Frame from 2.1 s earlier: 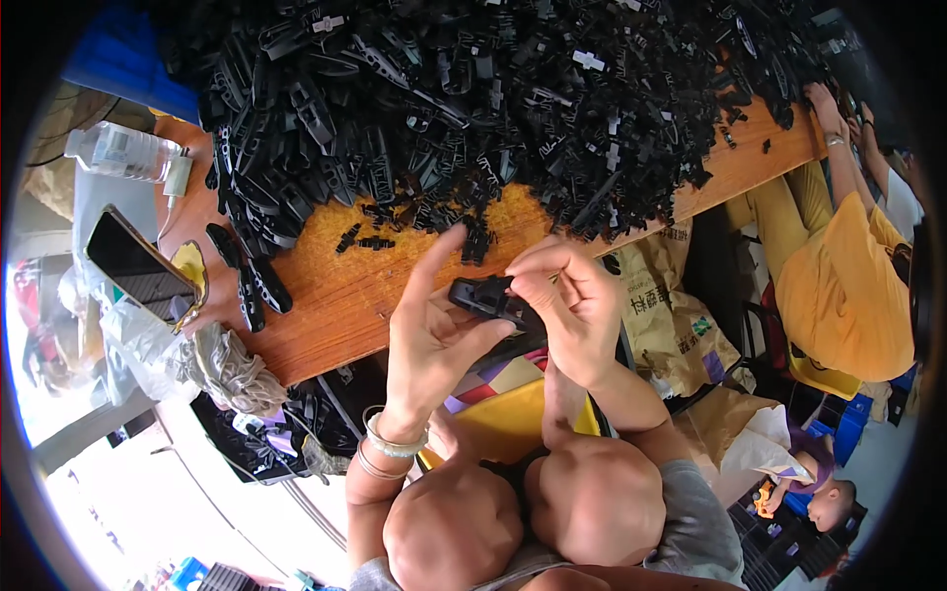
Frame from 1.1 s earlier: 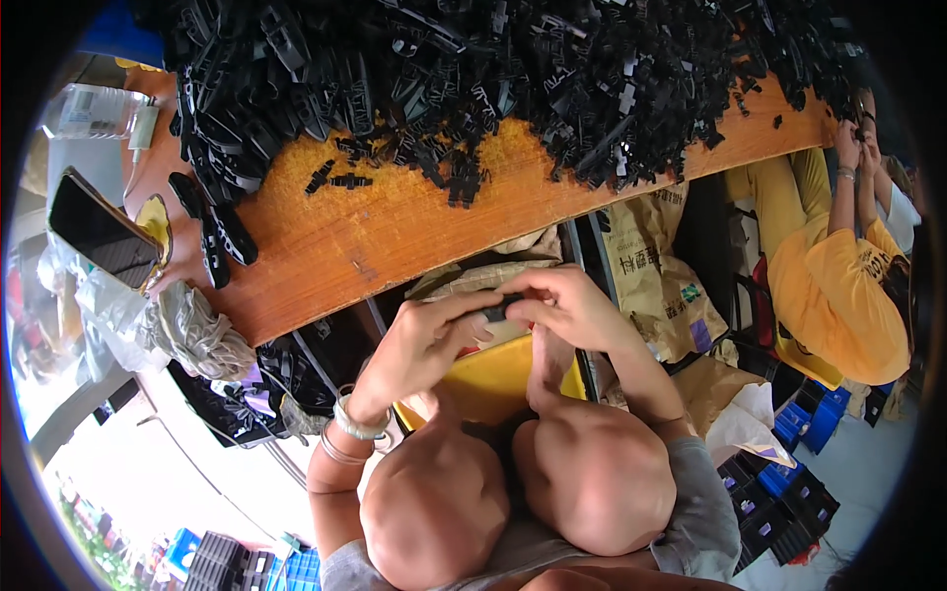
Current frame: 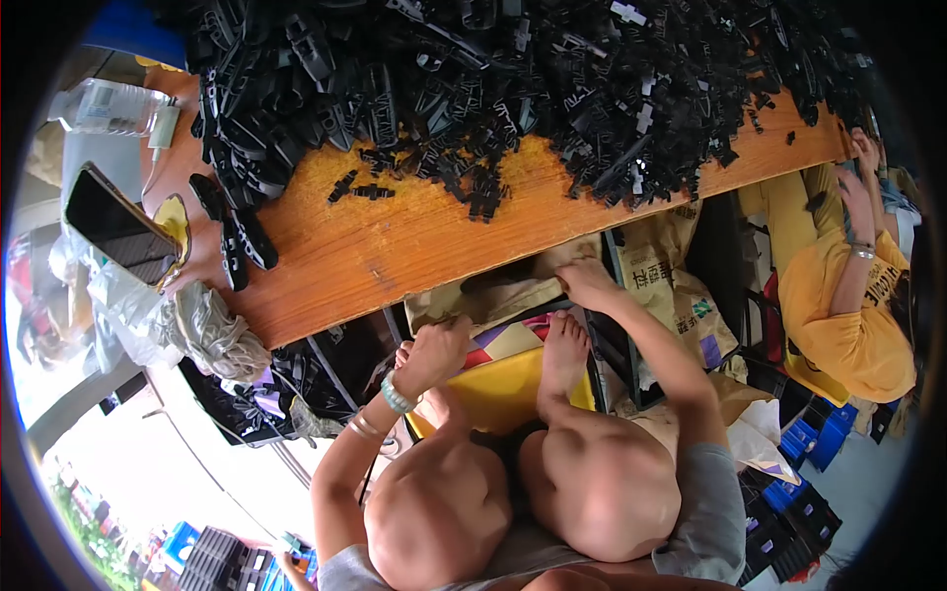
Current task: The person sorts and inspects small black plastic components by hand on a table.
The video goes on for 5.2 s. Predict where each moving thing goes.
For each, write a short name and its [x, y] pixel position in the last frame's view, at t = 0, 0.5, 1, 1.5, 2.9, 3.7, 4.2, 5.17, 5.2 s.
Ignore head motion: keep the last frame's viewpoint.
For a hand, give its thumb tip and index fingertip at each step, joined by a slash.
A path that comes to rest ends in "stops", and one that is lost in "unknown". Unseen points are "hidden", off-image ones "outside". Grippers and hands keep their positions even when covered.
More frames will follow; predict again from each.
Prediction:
brown paper sack: [496, 293] [534, 366] [538, 391] [501, 394] [472, 365] stops
black plastic housing: hidden hidden hidden hidden [290, 64] [443, 232] [439, 242] [432, 304] [432, 304]
small black plastic clip: hidden hidden hidden hidden [489, 212] [480, 206] [461, 232] hidden hidden
left hand: [465, 336]/[459, 331] [449, 460]/[466, 417] [489, 533]/[539, 494] [484, 525]/[489, 493] [297, 75]/[265, 85] [454, 245]/[450, 210] [448, 256]/[442, 220] [253, 248]/[234, 245] [249, 249]/[231, 244]
right hand: [565, 283]/[561, 280] [648, 402]/[635, 390] [611, 308]/[631, 267] [603, 273]/[611, 239] [496, 223]/[494, 199] [495, 217]/[500, 195] [488, 241]/[477, 225] [466, 235]/[473, 209] [462, 209]/[472, 184]

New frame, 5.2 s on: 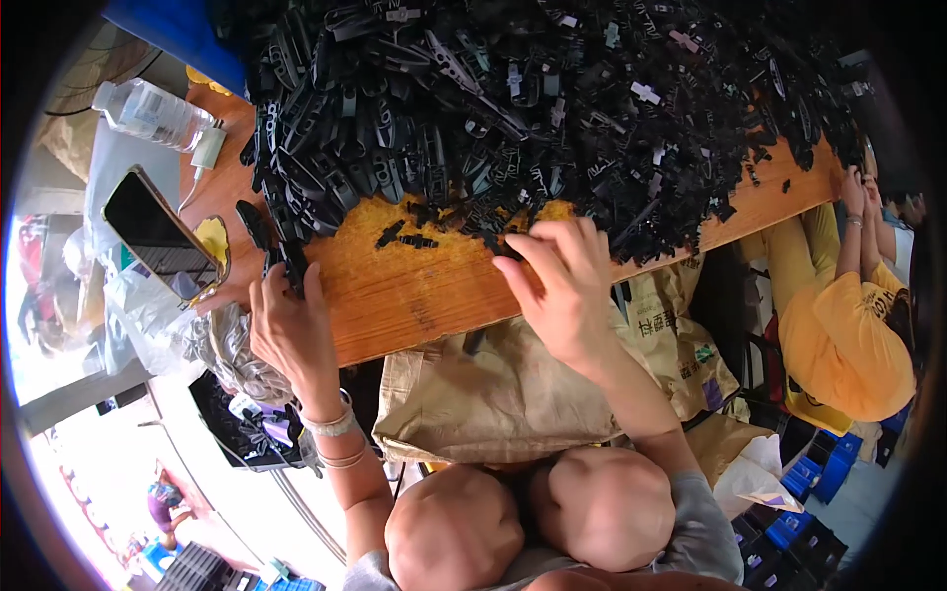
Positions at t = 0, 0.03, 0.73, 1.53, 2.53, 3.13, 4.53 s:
black plastic housing: [294, 267] [297, 270] [411, 291] [471, 311] hidden hidden hidden
black plastic housing: [279, 282] [279, 282] [279, 282] [279, 282] [311, 285] [456, 312] hidden
small black plastic clip: [505, 248] [503, 247] [488, 252] [492, 303] hidden hidden hidden
small black plastic clip: hidden hidden hidden hidden [496, 244] [474, 304] hidden
left hand: [307, 274]/[289, 269] [302, 275]/[285, 267] [415, 310]/[394, 287] [479, 327]/[468, 299] [303, 299]/[283, 299] [473, 325]/[458, 299] [244, 103]/[260, 99]
right hand: [507, 283]/[515, 261] [504, 260]/[515, 239] [510, 261]/[516, 248] [511, 305]/[509, 292] [503, 251]/[500, 237] [501, 307]/[486, 295] [422, 259]/[410, 240]

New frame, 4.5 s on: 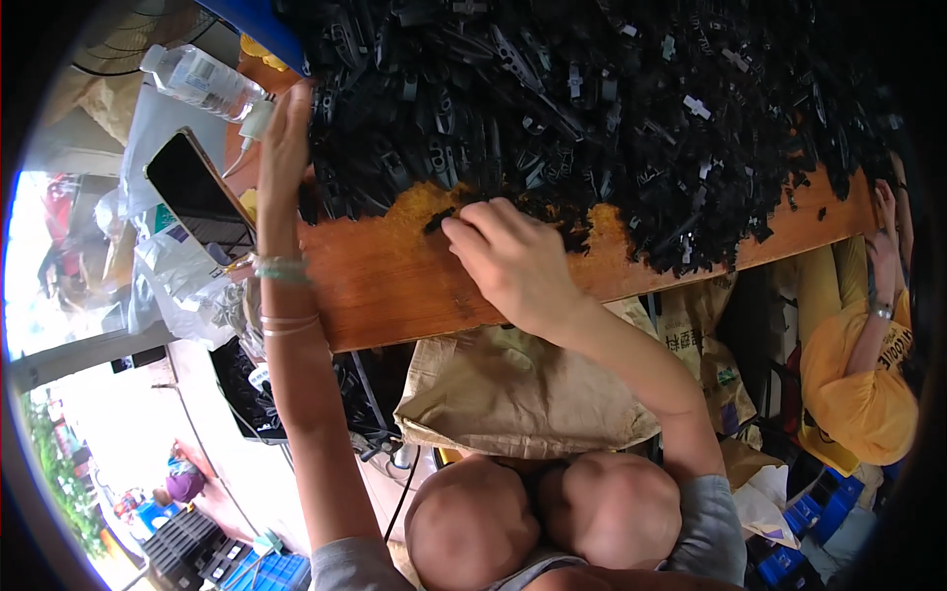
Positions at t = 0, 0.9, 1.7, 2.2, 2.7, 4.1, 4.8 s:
black plastic housing: hidden hidden [393, 174] [501, 299] [536, 305] hidden hidden
small black plastic clip: [440, 223] [479, 281] [500, 279] [566, 279] [569, 298] hidden hidden
left hand: [299, 81]/[315, 79] [377, 158]/[359, 144] [396, 162]/[387, 146] [493, 317]/[482, 293] [525, 326]/[513, 303] [438, 203]/[418, 174] [485, 278]/[481, 246]
right hand: [466, 249]/[456, 229] [498, 287]/[496, 274] [519, 285]/[525, 276] [572, 290]/[582, 277] [576, 308]/[582, 289] [568, 262]/[582, 252] [597, 251]/[594, 233]

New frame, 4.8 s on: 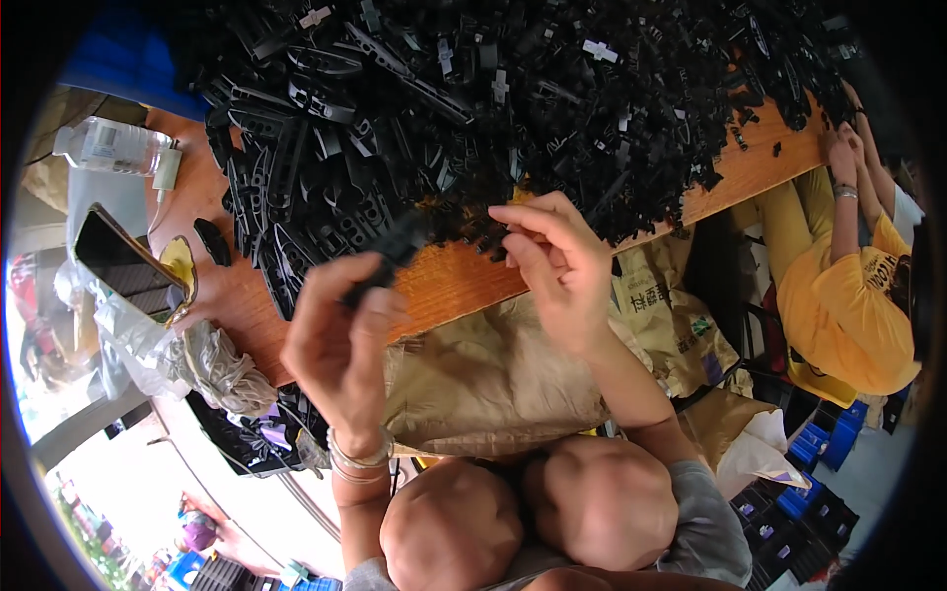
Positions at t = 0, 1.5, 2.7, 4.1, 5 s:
black plastic housing: [388, 257] [464, 323] hidden hidden hidden
black plastic housing: hidden hidden [329, 232] [451, 314] [473, 339]
small black plastic clip: hidden hidden [475, 245] [467, 308] hidden
left hand: [382, 294]/[368, 262] [462, 342]/[449, 328] [327, 247]/[290, 221] [475, 327]/[455, 287] [292, 306]/[302, 267]
right hand: [509, 236]/[499, 218] [486, 341]/[483, 318] [487, 250]/[488, 236] [492, 309]/[479, 295] [491, 283]/[482, 252]

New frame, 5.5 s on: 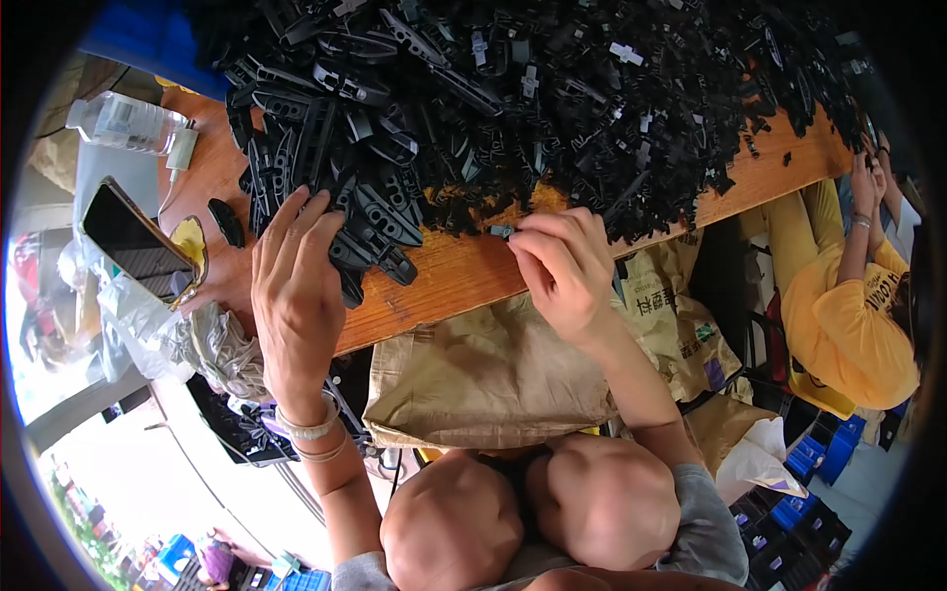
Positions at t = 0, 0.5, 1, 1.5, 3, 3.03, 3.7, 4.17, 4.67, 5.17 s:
black plastic housing: hidden [391, 269] [485, 278] [466, 303] hidden hidden hidden hidden hidden hidden
black plastic housing: hidden hidden [334, 270] [334, 270] [460, 303] [462, 298] [470, 307] [478, 336] hidden hidden
black plastic housing: hidden hidden [380, 252] [380, 252] [380, 252] [380, 252] [380, 252] [380, 252] [374, 270] [453, 306]
small black plastic clip: [503, 232] [520, 223] [509, 254] [484, 296] hidden hidden hidden hidden hidden hidden
small black plastic clip: hidden hidden hidden hidden [523, 246] [518, 248] [489, 301] hidden hidden hidden
small black plastic clip: hidden hidden hidden hidden hidden hidden hidden hidden [479, 242] [475, 298]
left hand: [312, 255]/[328, 228] [369, 281]/[362, 262] [481, 314]/[455, 276] [478, 317]/[464, 286] [487, 322]/[456, 279] [490, 322]/[460, 281] [470, 324]/[461, 300] [446, 308]/[403, 290] [383, 286]/[361, 289] [468, 322]/[454, 288]
right hand: [520, 245]/[521, 238] [527, 239]/[534, 232] [525, 265]/[519, 247] [506, 299]/[498, 285] [540, 253]/[529, 227] [537, 262]/[522, 232] [499, 318]/[498, 278] [505, 297]/[505, 269] [498, 246]/[502, 233] [501, 301]/[492, 289]

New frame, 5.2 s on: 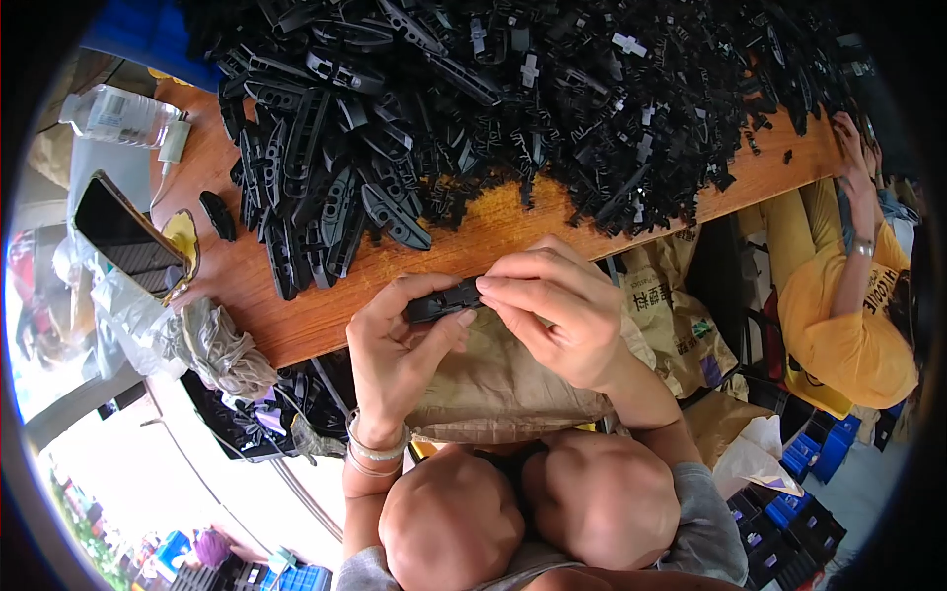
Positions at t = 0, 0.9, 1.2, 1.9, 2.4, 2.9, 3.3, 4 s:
black plastic housing: [447, 300] [506, 307] hidden hidden hidden hidden hidden hidden
black plastic housing: [395, 217] [395, 217] [413, 234] [473, 266] [451, 285] [474, 289] stops
small black plastic clip: hidden hidden [450, 209] [487, 265] [471, 278] [486, 286] [489, 286] [493, 292]
left hand: [462, 316]/[448, 282] [386, 250]/[399, 216] [384, 240]/[397, 209] [458, 294]/[447, 259] [466, 304]/[447, 272] [460, 303]/[462, 273] [484, 310]/[476, 267] [488, 307]/[469, 269]
right hand: [496, 294]/[487, 283] [469, 261]/[464, 232] [466, 221]/[465, 204] [510, 270]/[497, 251] [500, 279]/[493, 263] [499, 298]/[493, 258] [511, 286]/[516, 277] [521, 292]/[531, 277]

